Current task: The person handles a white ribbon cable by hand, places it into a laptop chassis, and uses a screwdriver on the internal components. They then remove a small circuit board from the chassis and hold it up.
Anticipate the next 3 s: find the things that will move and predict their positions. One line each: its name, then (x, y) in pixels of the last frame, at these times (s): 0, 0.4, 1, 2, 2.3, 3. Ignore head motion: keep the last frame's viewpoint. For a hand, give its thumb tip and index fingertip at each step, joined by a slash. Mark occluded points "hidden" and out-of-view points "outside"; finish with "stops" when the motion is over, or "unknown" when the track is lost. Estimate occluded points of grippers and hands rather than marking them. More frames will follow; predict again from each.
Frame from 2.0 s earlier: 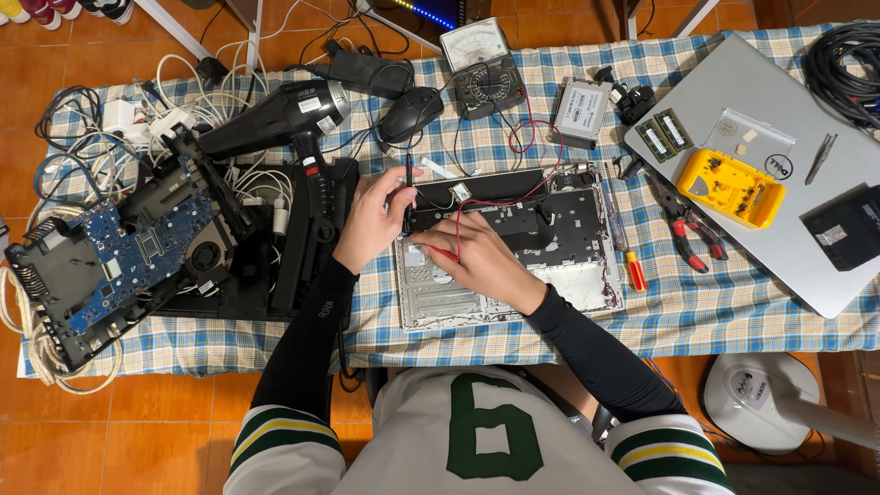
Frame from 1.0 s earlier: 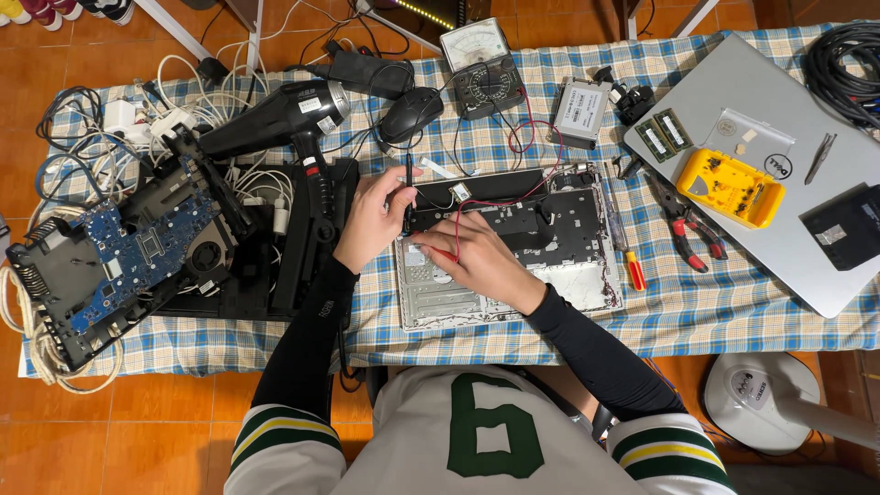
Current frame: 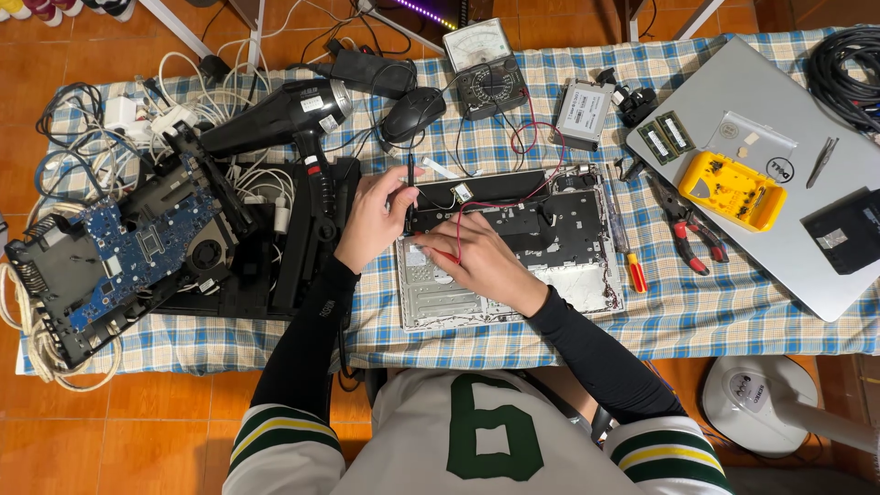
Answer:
red multimeter probe: (444, 253) (443, 253) (439, 254) (474, 240) (590, 208) (563, 136)
black multimeter probe: (411, 179) (409, 178) (409, 179) (400, 175) (390, 165) (428, 130)
left hand: (418, 187)/(421, 170) (415, 188)/(415, 171) (417, 191)/(416, 174) (409, 185)/(409, 167) (403, 177)/(402, 161) (435, 140)/(425, 118)
right hand: (428, 256)/(413, 239) (427, 254)/(414, 238) (426, 255)/(413, 238) (455, 244)/(445, 227) (565, 223)/(561, 214) (563, 155)/(565, 138)

